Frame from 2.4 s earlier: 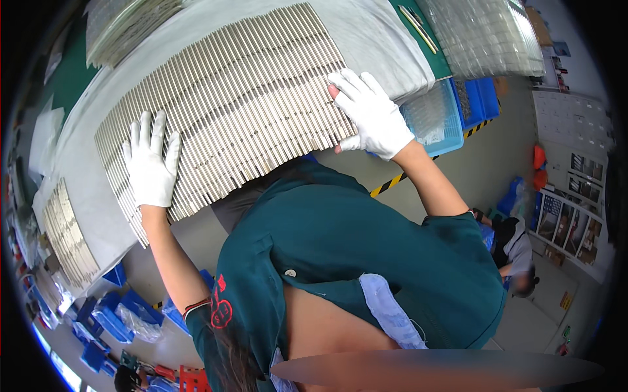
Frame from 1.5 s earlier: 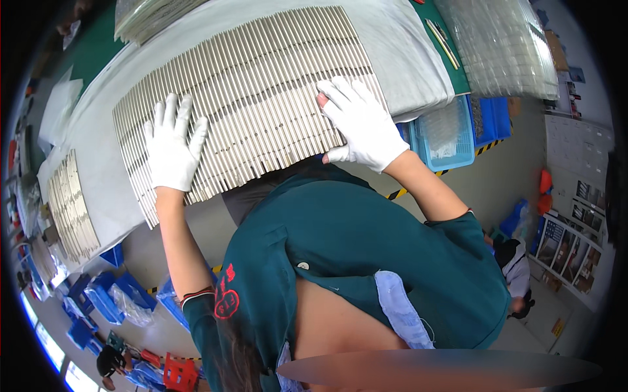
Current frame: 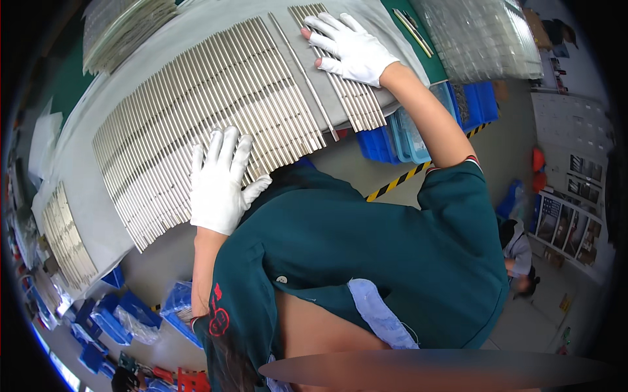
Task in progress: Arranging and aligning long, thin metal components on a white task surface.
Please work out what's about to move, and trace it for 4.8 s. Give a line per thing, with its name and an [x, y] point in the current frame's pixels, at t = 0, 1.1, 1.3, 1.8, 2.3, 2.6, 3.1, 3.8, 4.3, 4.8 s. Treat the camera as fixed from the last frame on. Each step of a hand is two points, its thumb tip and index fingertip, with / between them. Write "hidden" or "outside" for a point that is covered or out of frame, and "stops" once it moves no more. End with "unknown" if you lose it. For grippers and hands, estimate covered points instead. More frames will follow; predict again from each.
row of thin metal rods: [216, 120] [203, 129] [205, 130] [203, 131] [198, 133] [190, 134] [197, 129] [191, 134] [189, 139] [195, 130]
left hand: [264, 178]/[244, 133] [271, 175]/[249, 131] [272, 174]/[250, 132] [273, 174]/[251, 131] [276, 175]/[252, 130] [200, 168]/[168, 142] [156, 174]/[132, 161] [158, 171]/[134, 158] [158, 168]/[135, 157] [155, 167]/[139, 154]
right hand: [314, 62]/[304, 30] [247, 109]/[224, 76] [255, 113]/[230, 83] [279, 96]/[260, 63] [291, 92]/[271, 62] [267, 104]/[244, 73] [224, 132]/[198, 108] [207, 144]/[180, 118] [253, 114]/[222, 88] [186, 161]/[157, 139]

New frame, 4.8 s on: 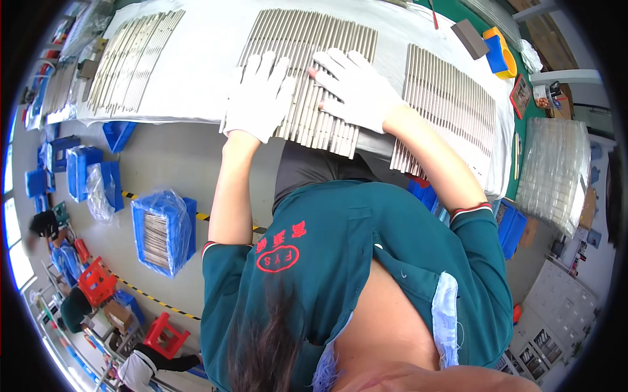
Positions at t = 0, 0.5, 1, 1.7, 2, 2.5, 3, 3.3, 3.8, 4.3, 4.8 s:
row of thin metal rods: [348, 90] [356, 91] [358, 91] [354, 87] [357, 88] [367, 90] [375, 91] [387, 103] [393, 103] [391, 102] [373, 97]
left hand: [288, 82]/[281, 61] [291, 82]/[283, 60] [293, 81]/[285, 58] [213, 75]/[207, 64] [212, 76]/[207, 65] [212, 77]/[207, 66] [204, 77]/[201, 66] [206, 76]/[201, 67] [324, 100]/[317, 65] [309, 101]/[309, 71] [279, 85]/[268, 60]
right hand: [321, 103]/[313, 66] [337, 107]/[331, 70] [364, 112]/[358, 77] [241, 88]/[227, 60] [273, 93]/[256, 65] [289, 103]/[272, 72] [281, 139]/[262, 106] [323, 162]/[306, 125] [377, 156]/[383, 117] [327, 162]/[325, 116] [422, 143]/[435, 115]

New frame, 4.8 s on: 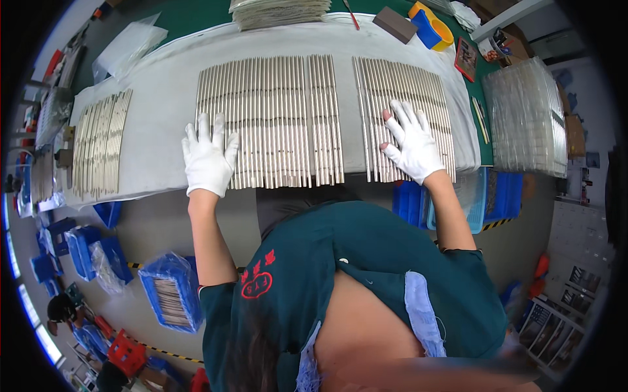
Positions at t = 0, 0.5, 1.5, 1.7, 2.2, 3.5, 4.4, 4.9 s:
row of thin metal rods: [319, 120] [321, 121] [317, 122] [318, 120] [321, 120] [327, 120] [341, 120] [343, 120]
left hand: [233, 137]/[217, 116] [239, 134]/[224, 113] [236, 134]/[220, 113] [235, 133]/[221, 111] [260, 141]/[248, 114] [277, 139]/[271, 112] [245, 112]/[224, 86] [301, 133]/[288, 102]
right hand: [380, 145]/[385, 113] [369, 146]/[372, 108] [399, 148]/[412, 117] [409, 158]/[421, 132] [374, 180]/[379, 141] [335, 173]/[334, 133] [355, 174]/[357, 134] [387, 162]/[397, 125]

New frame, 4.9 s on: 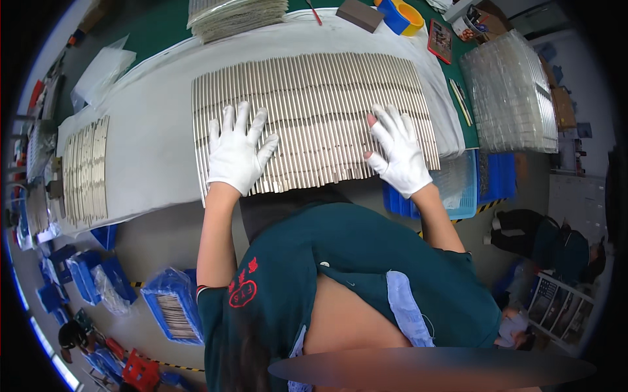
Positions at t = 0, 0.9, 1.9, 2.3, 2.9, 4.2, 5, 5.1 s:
row of thin metal rods: [314, 120] [328, 123] [327, 123] [323, 123] [324, 122] [322, 123] stops
left hand: [273, 138]/[258, 108] [273, 148]/[267, 120] stops
right hand: [364, 156]/[370, 117] [436, 171]/[440, 152] [427, 166]/[429, 138] [421, 165]/[424, 137] [408, 168]/[404, 136] [389, 170]/[381, 137] [370, 175]/[359, 143] [363, 175]/[351, 143]

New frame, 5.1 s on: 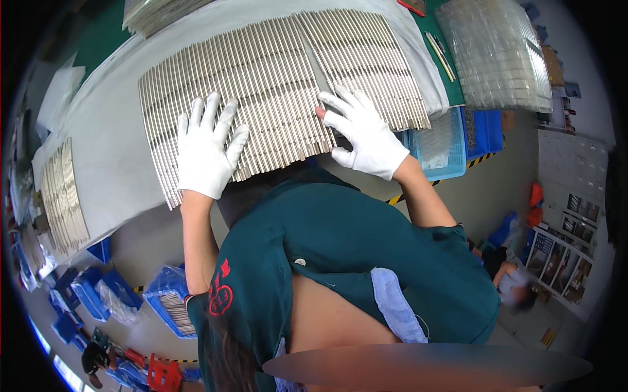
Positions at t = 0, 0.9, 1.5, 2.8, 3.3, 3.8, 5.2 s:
row of thin metal rods: [281, 96] [275, 97] [275, 96] [265, 96] [263, 95] [253, 98] [242, 104]
left hand: [245, 128]/[231, 99] [246, 126]/[234, 97] [247, 127]/[235, 97] [243, 120]/[238, 94] [239, 118]/[237, 93] [154, 130]/[152, 107] [130, 135]/[144, 107]
right hand: [338, 145]/[320, 111] [326, 150]/[303, 112] [317, 150]/[292, 117] [283, 158]/[247, 121] [269, 159]/[236, 124] [267, 158]/[228, 127] [237, 171]/[206, 139]

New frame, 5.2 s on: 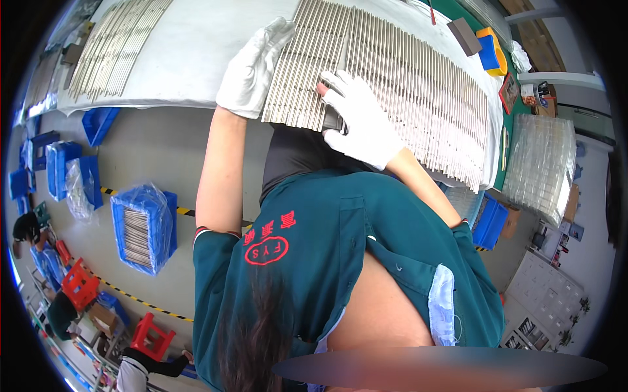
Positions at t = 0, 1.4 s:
row of thin metal rods: [378, 86] [416, 92]
small bunch of metal rods: [286, 61] [245, 31]
left hand: [261, 30]/[282, 22] [253, 57]/[262, 35]
right hand: [330, 133]/[323, 90] [368, 126]/[370, 93]

